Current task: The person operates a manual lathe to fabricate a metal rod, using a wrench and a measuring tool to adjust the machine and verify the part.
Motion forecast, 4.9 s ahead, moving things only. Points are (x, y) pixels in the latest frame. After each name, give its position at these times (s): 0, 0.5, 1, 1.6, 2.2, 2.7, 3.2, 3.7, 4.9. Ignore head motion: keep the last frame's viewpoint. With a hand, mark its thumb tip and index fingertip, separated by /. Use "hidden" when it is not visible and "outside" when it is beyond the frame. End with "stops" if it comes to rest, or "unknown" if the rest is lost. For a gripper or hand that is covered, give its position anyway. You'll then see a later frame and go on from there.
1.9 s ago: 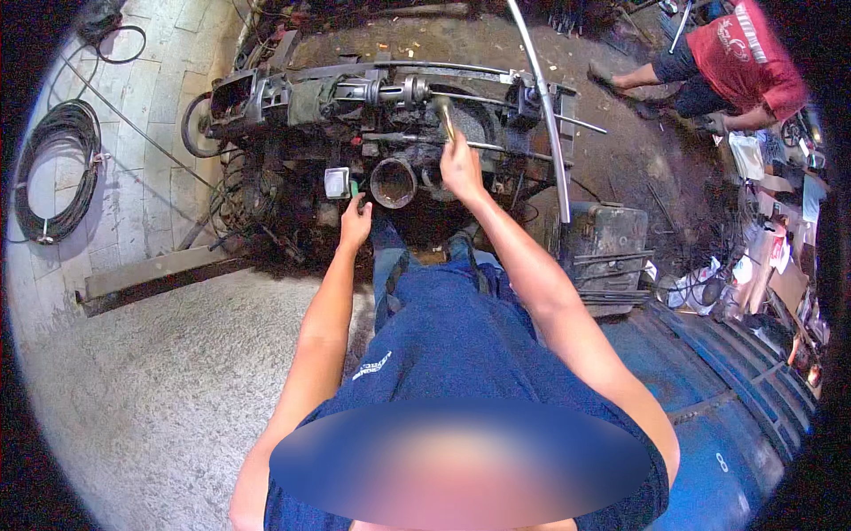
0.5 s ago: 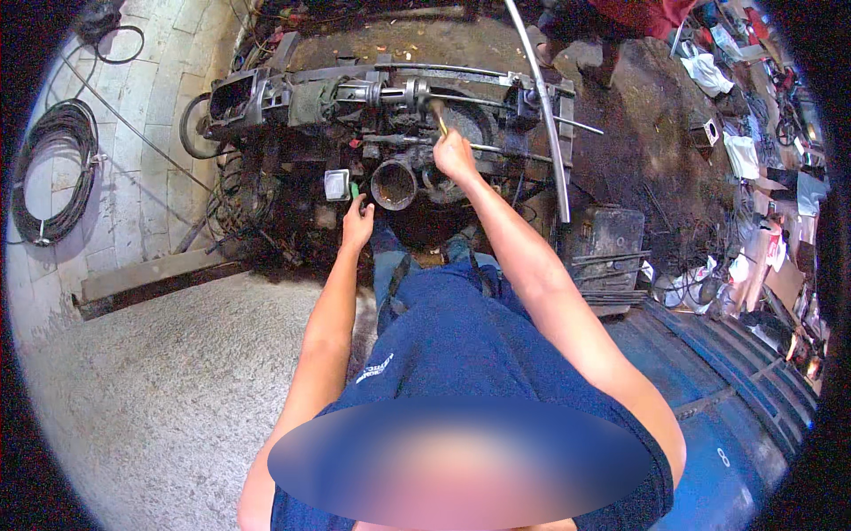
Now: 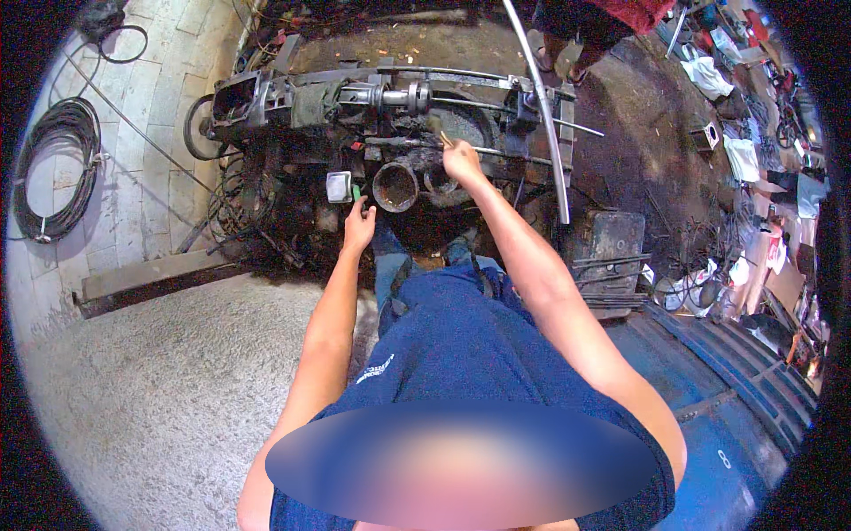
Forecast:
small wooden-handled brush: (444, 139) (457, 147) (448, 102) (479, 78) (488, 79) (487, 78) (487, 79) (491, 80) (480, 79)
right hand: (449, 145)/(450, 150) (457, 156)/(464, 147) (445, 115)/(451, 106) (504, 98)/(500, 84) stops

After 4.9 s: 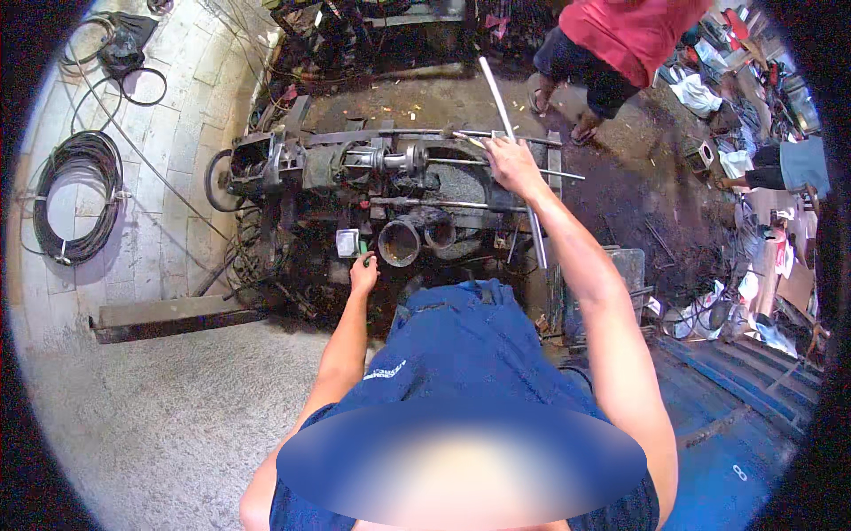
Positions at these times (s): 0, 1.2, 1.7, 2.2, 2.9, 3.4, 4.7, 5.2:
small wooden-handled brush: (468, 139) (467, 140) (466, 139) (466, 140) (465, 139) (464, 139) (462, 138) (436, 168)
right hand: (490, 155)/(487, 141) (487, 155)/(486, 143) (489, 155)/(486, 142) (488, 154)/(485, 141) (488, 155)/(486, 141) (485, 154)/(482, 144) (486, 156)/(476, 137) (433, 196)/(445, 175)

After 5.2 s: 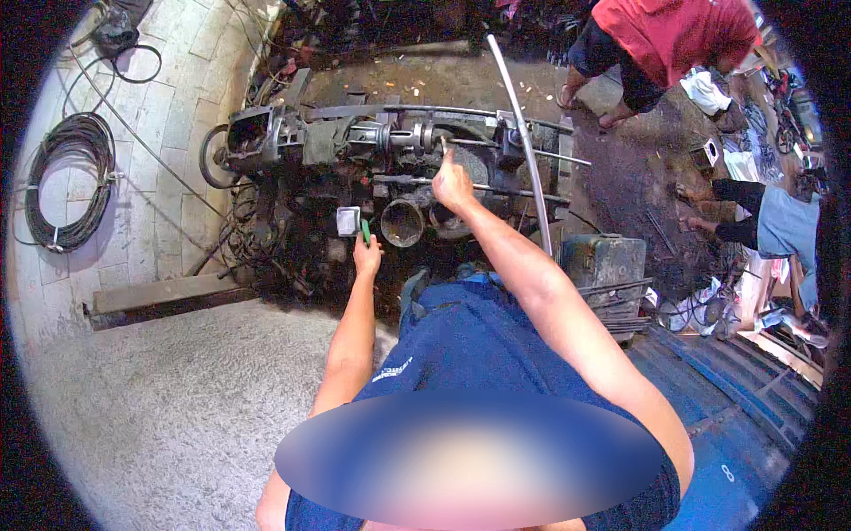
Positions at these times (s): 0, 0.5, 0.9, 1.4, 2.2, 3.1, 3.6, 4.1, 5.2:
small wooden-handled brush: (444, 147) (500, 223) (539, 218) hidden hidden hidden hidden hidden hidden
dark olive rag: (323, 142) (323, 142) (323, 142) (323, 142) (323, 142) (323, 142) (325, 140) (348, 165) (403, 137)
left hand: (373, 235)/(364, 231) (371, 234)/(362, 231) (369, 231)/(360, 229) (370, 236)/(362, 233) (371, 236)/(374, 238) (393, 251)/(386, 265) (338, 162)/(323, 133) (334, 182)/(328, 176) (394, 145)/(408, 113)
right hand: (441, 176)/(453, 155) (508, 234)/(509, 232) (539, 218)/(532, 219) (565, 230)/(563, 227) (508, 120)/(521, 101) (504, 123)/(522, 101) stops

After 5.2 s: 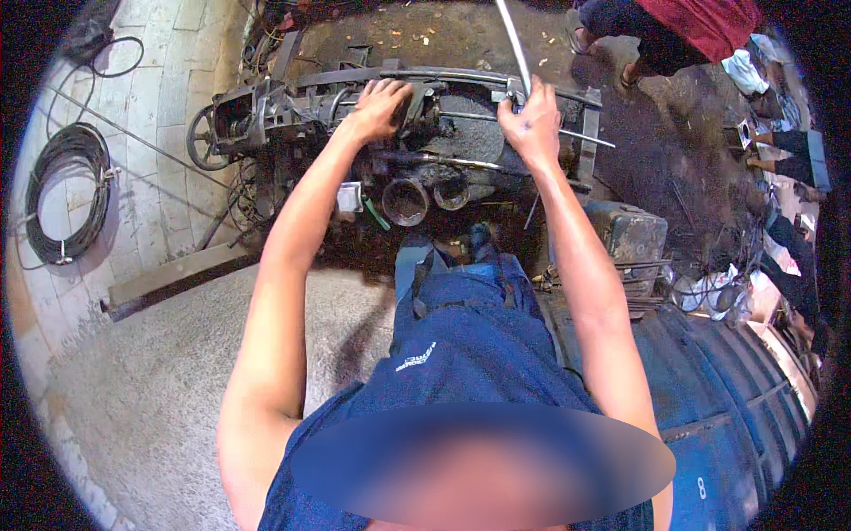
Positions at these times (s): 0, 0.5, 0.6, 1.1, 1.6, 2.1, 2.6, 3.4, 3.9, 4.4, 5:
dark olive rag: (402, 110) (410, 113) (413, 114) (414, 114) (413, 115) (415, 113) (408, 112) (410, 108) (388, 100) (391, 110) (421, 115)
left hand: (391, 118)/(407, 82) (398, 112)/(414, 91) (403, 115)/(415, 90) (403, 115)/(411, 92) (410, 125)/(416, 91) (415, 125)/(422, 93) (405, 130)/(421, 92) (427, 134)/(414, 88) (368, 86)/(367, 77) (378, 78)/(382, 83) (420, 134)/(392, 133)
right hand: (511, 98)/(537, 77) (515, 98)/(541, 77) (515, 97)/(535, 70) (512, 134)/(549, 133) (519, 131)/(541, 125) (525, 140)/(550, 134) (523, 138)/(561, 138) (526, 133)/(552, 130) (523, 129)/(563, 125) stops

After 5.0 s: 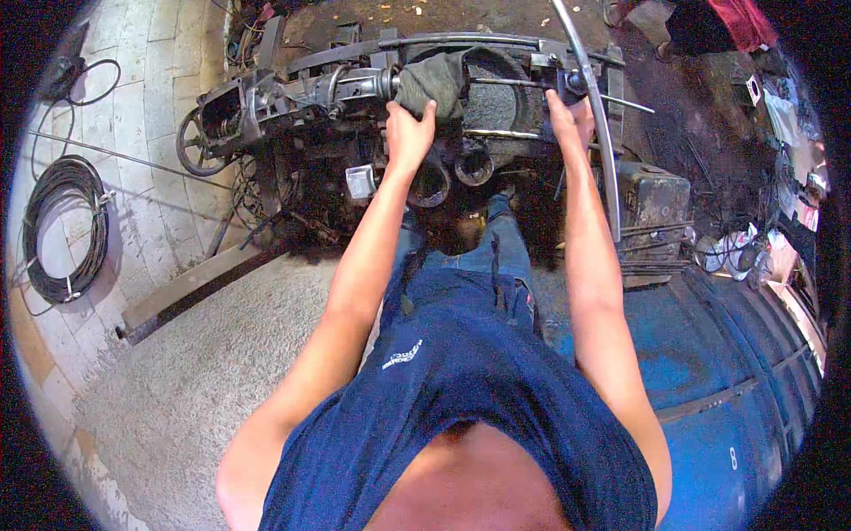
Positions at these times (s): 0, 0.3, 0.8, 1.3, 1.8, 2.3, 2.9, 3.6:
dark olive rag: (432, 85) (436, 81) (441, 80) (448, 80) (461, 80) (452, 79) stops
left hand: (434, 105)/(401, 108) (436, 108)/(423, 64) (425, 86)/(426, 67) (431, 82)/(435, 69) (439, 87)/(443, 68) (428, 85)/(429, 70) (433, 81)/(433, 83) (433, 87)/(433, 82)
right hand: (545, 93)/(591, 87) (544, 93)/(590, 87) (544, 93)/(586, 85) (553, 97)/(575, 87) (565, 103)/(585, 97) (563, 98)/(590, 96) stops

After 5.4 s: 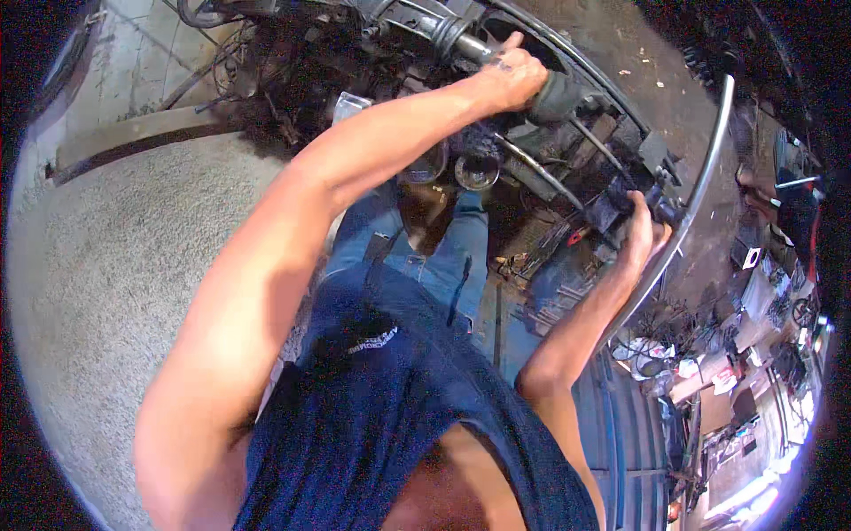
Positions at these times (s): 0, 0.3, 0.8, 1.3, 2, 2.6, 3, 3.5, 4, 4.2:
dark olive rag: (552, 97) (577, 112) (566, 111) (562, 108) (563, 104) (553, 97) (542, 89) (547, 94) (535, 85) (537, 86)
round steel threading die head: (561, 104) (586, 120) (574, 118) (571, 115) (571, 112) (562, 104) (553, 99) (557, 103) (546, 96) (547, 96)
left hand: (521, 87)/(524, 84) (548, 97)/(553, 93) (530, 101)/(539, 95) (529, 99)/(535, 94) (522, 98)/(531, 91) (519, 94)/(532, 79) (505, 88)/(521, 77) (512, 87)/(526, 75) (500, 86)/(516, 74) (498, 90)/(518, 76)
right hand: (632, 193)/(639, 200) (646, 209)/(654, 215) (639, 207)/(648, 213) (637, 207)/(642, 211) (637, 201)/(642, 204) (633, 193)/(640, 201) (628, 191)/(636, 204) (629, 194)/(642, 203) (622, 187)/(631, 200) (622, 187)/(628, 199)

